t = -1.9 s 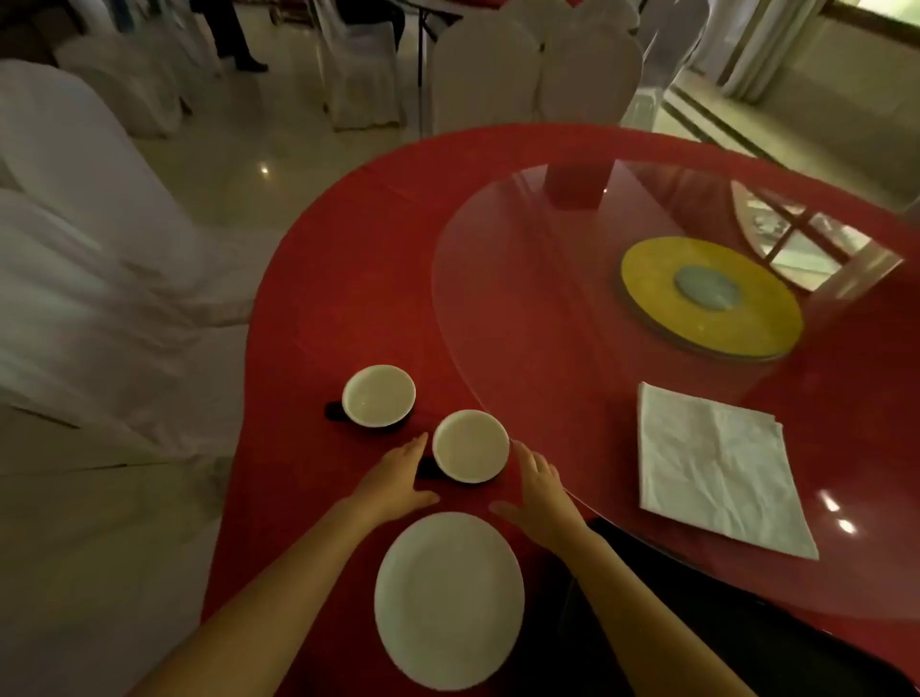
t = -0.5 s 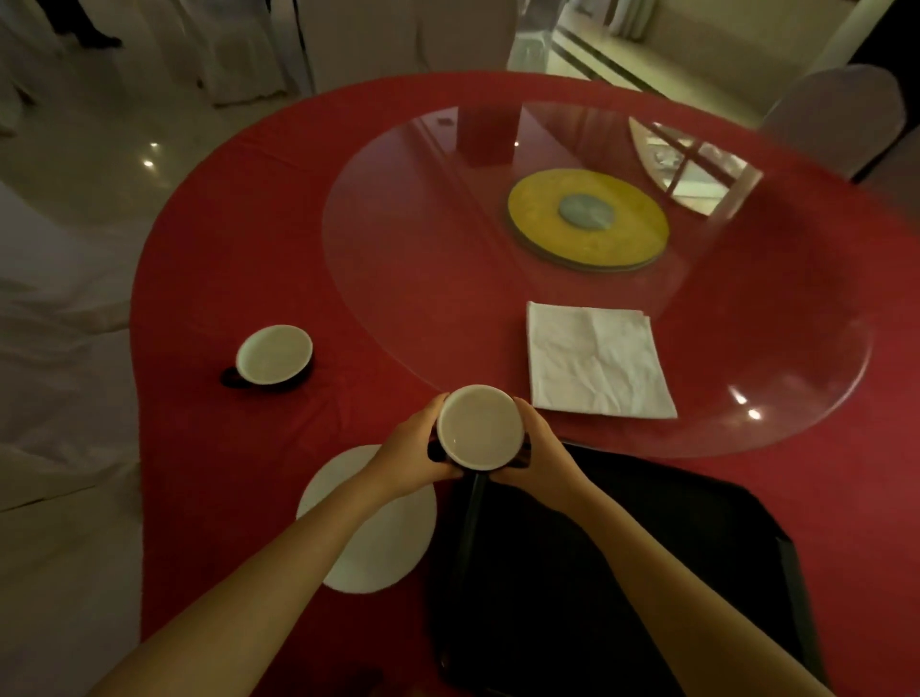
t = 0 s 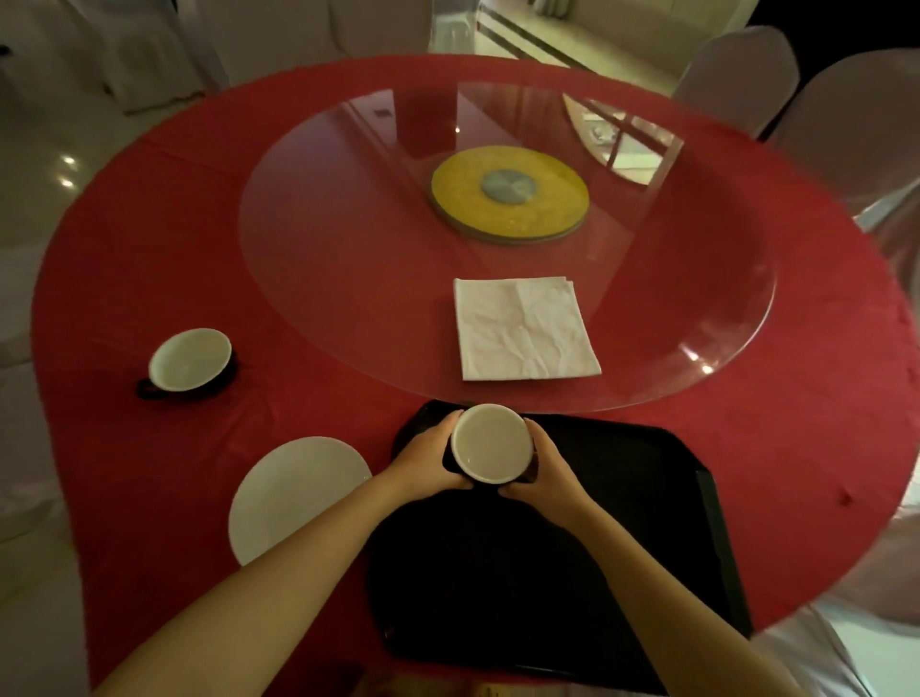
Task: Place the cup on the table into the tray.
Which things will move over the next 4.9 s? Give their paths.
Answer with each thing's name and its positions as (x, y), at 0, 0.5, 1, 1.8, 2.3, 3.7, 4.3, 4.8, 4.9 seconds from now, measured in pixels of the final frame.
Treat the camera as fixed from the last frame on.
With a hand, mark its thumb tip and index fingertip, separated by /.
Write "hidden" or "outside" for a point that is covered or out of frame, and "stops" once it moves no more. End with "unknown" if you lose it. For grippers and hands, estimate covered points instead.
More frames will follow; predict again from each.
black cup with white interior: (190, 362) (190, 362) (190, 362) (190, 362) (190, 362) (190, 359) (292, 331) (497, 333) (539, 344)
left hand: (477, 486)/(477, 411) (483, 483)/(480, 408) (477, 477)/(462, 399) (390, 421)/(377, 372) (222, 434)/(210, 419) (198, 402)/(172, 347) (293, 373)/(275, 311) (495, 379)/(479, 304) (541, 389)/(523, 313)
right hand: (494, 490)/(507, 419) (501, 484)/(515, 417) (497, 479)/(512, 410) (461, 421)/(464, 358) (319, 410)/(325, 360) (194, 393)/(209, 326) (298, 369)/(302, 304) (504, 375)/(520, 295) (545, 386)/(561, 305)

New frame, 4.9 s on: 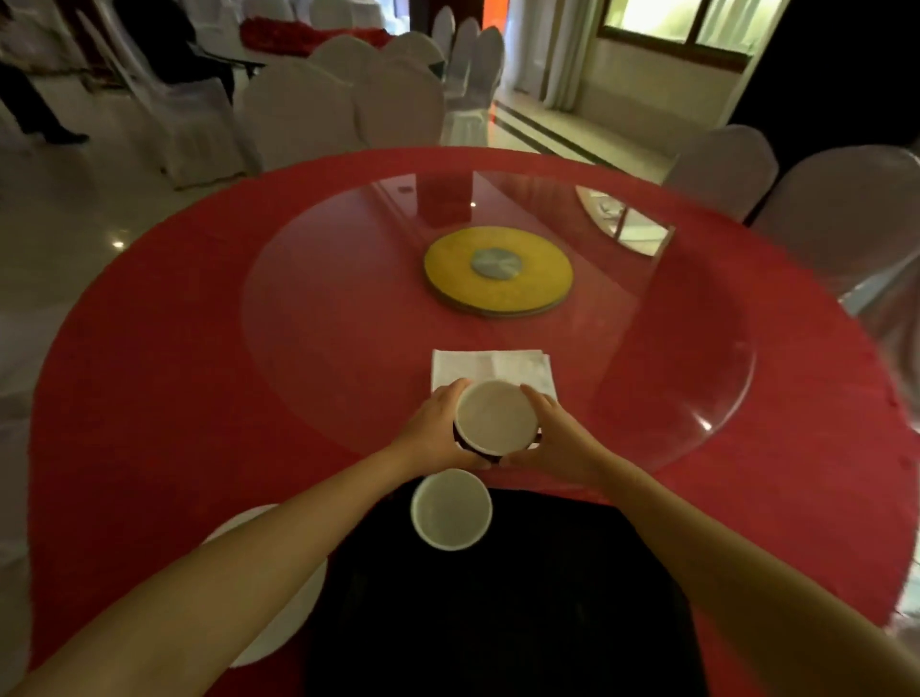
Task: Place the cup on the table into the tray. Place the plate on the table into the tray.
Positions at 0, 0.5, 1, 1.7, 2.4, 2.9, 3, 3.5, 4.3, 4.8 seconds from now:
black cup with white interior: (496, 420) (622, 509) (600, 542) (568, 550) (593, 547) stops
round white plate: (263, 586) (263, 586) (263, 586) (263, 586) (263, 586) (263, 586) (256, 580) (267, 578) (317, 512) (497, 584)
left hand: (493, 465)/(481, 389) (624, 562)/(608, 473) (605, 597)/(590, 507) (573, 610)/(532, 499) (411, 523)/(414, 497) (229, 563)/(229, 514) (220, 573)/(220, 518) (213, 566)/(217, 521) (251, 497)/(258, 452) (437, 565)/(441, 505)
right hand: (498, 463)/(519, 382) (629, 559)/(642, 470) (605, 592)/(619, 503) (577, 610)/(595, 505) (455, 549)/(460, 489) (293, 571)/(307, 517) (288, 572)/(307, 516) (302, 561)/(304, 509) (367, 509)/(370, 453) (547, 622)/(551, 533)

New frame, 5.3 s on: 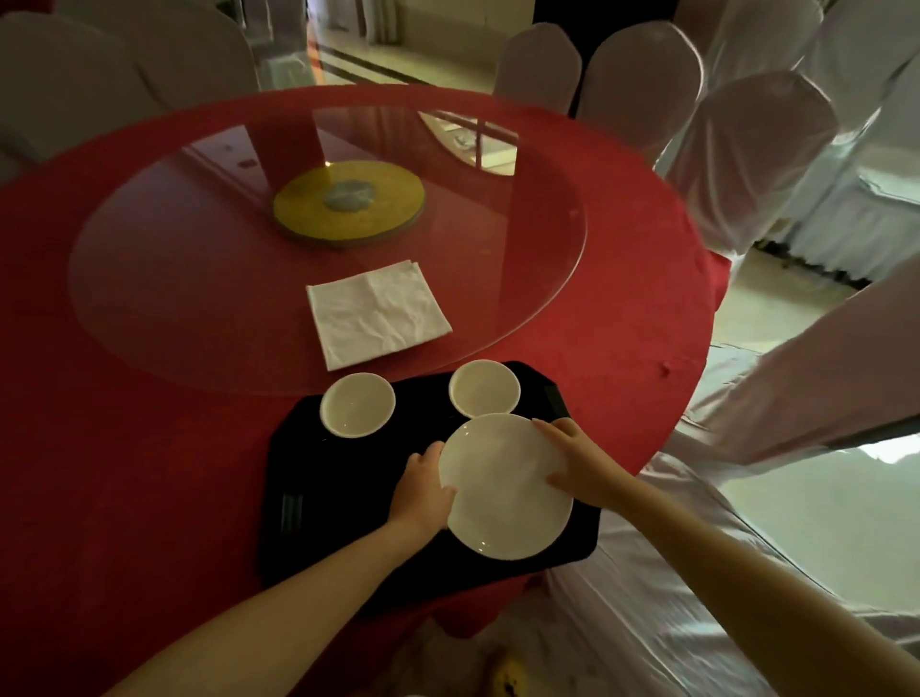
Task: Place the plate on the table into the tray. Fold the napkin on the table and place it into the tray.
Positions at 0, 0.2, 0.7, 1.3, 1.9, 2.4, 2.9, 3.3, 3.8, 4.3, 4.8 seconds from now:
white cloth napkin: (377, 313) (377, 313) (377, 313) (377, 313) (377, 313) (377, 313) (377, 313) (377, 313) (367, 307) (349, 309) (358, 320)
left hand: (451, 486)/(446, 445) (468, 496)/(461, 462) (458, 498)/(452, 467) (451, 500)/(442, 468) (455, 496)/(439, 468) (391, 370)/(390, 343) (332, 325)/(335, 302) (359, 358)/(355, 330) (335, 354)/(346, 358) (312, 331)/(314, 328) (293, 305)/(295, 317)
right hand: (548, 476)/(536, 415) (559, 481)/(545, 422) (544, 475)/(535, 428) (540, 478)/(523, 434) (523, 452)/(529, 415) (488, 357)/(478, 335) (406, 319)/(408, 299) (397, 348)/(391, 331) (414, 350)/(404, 339) (408, 325)/(412, 329) (400, 286)/(405, 296)

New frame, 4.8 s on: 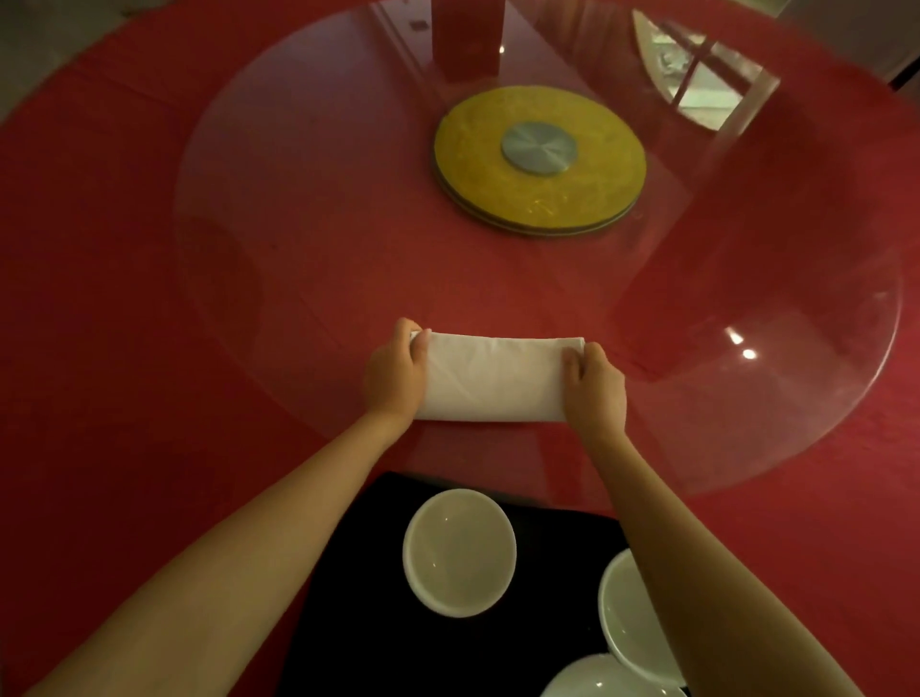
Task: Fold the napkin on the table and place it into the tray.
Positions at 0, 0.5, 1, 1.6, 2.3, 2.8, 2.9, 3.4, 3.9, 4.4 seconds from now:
white cloth napkin: (497, 378) (488, 382) (491, 384) (489, 384) (498, 387) (572, 301) (611, 253) (557, 386) (563, 376) (560, 373)
left hand: (420, 330)/(416, 342) (413, 341)/(407, 337) (456, 369)/(447, 328) (431, 363)/(421, 321) (561, 357)/(559, 347) (601, 252)/(595, 243) (613, 204)/(611, 189) (504, 433)/(512, 423) (539, 363)/(538, 359) (551, 330)/(539, 317)
right hand: (576, 351)/(579, 376) (569, 356)/(574, 359) (465, 379)/(476, 334) (544, 370)/(565, 331) (564, 402)/(589, 391) (651, 299)/(654, 301) (695, 245)/(696, 240) (575, 456)/(571, 440) (600, 382)/(600, 388) (605, 354)/(614, 350)

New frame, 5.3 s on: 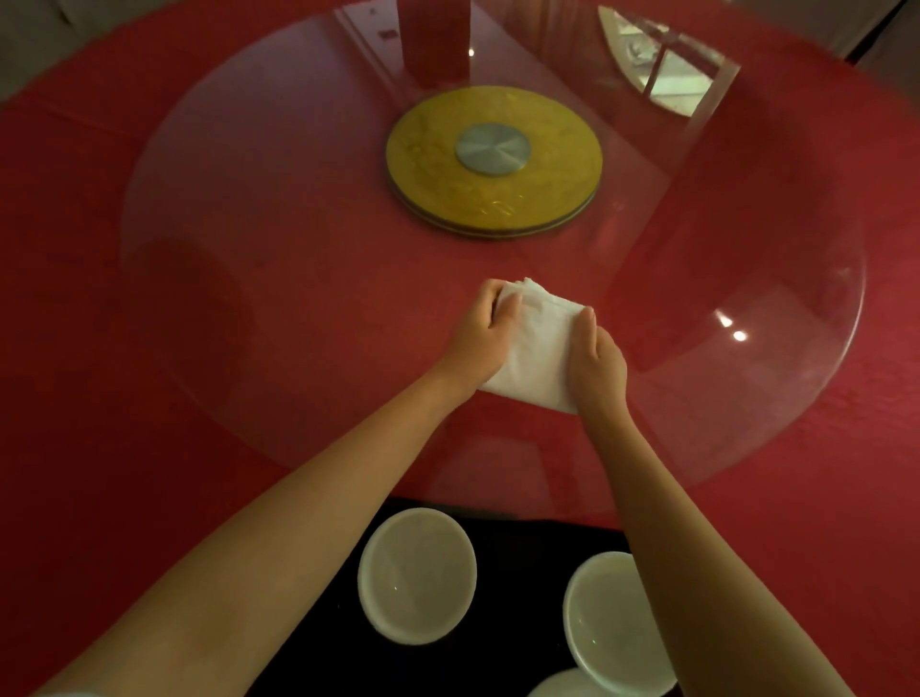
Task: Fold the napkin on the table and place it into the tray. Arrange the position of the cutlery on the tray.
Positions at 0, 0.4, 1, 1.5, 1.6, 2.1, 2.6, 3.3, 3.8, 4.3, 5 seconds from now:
white cloth napkin: (536, 346) (509, 373) (439, 487) outside outside outside outside outside outside outside outside
left hand: (513, 294)/(521, 296) (470, 313)/(466, 323) (376, 423)/(379, 434) (301, 671)/(307, 675) outside/(319, 692) outside outside/(321, 625) (368, 618)/(379, 558) (373, 603)/(379, 535) outside/(343, 674) outside/(494, 659)
right hand: (586, 309)/(562, 340) (558, 323)/(548, 341) (497, 431)/(492, 464) (423, 691)/outside outside outside outside/(483, 643) (416, 642)/(480, 551) (416, 638)/(480, 555) outside/(444, 686) outside/(720, 656)

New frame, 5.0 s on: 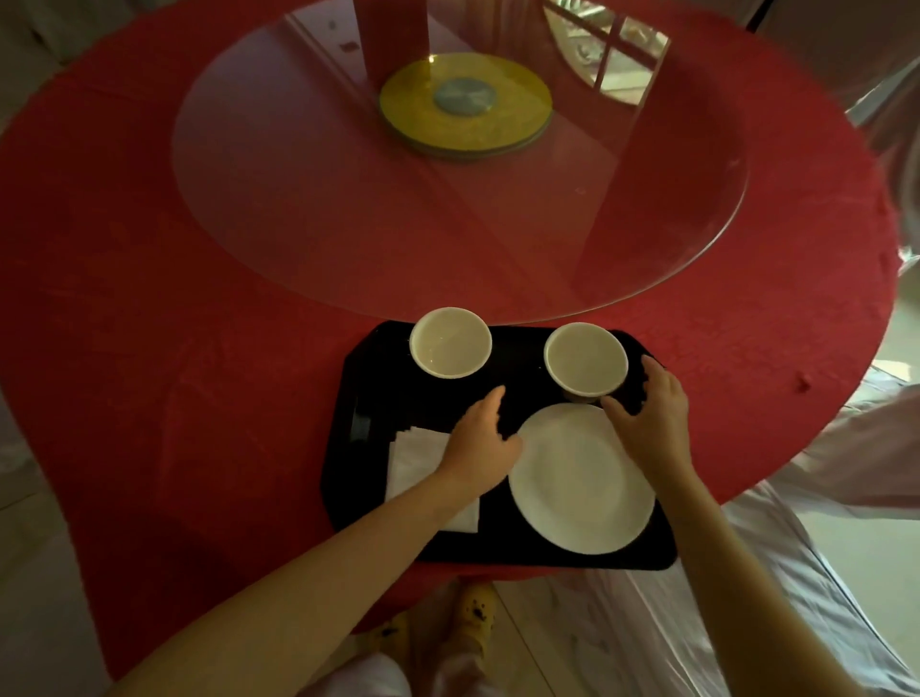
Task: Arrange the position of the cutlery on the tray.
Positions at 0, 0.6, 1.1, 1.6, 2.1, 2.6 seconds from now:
left hand: (517, 434)/(499, 381) (547, 395)/(527, 347) (543, 392)/(529, 340) (529, 435)/(528, 398) (523, 462)/(529, 418) (524, 443)/(522, 407)
right hand: (603, 398)/(643, 356) (581, 390)/(612, 345) (586, 385)/(618, 339) (622, 428)/(628, 397) (631, 444)/(617, 410) (627, 429)/(625, 394)

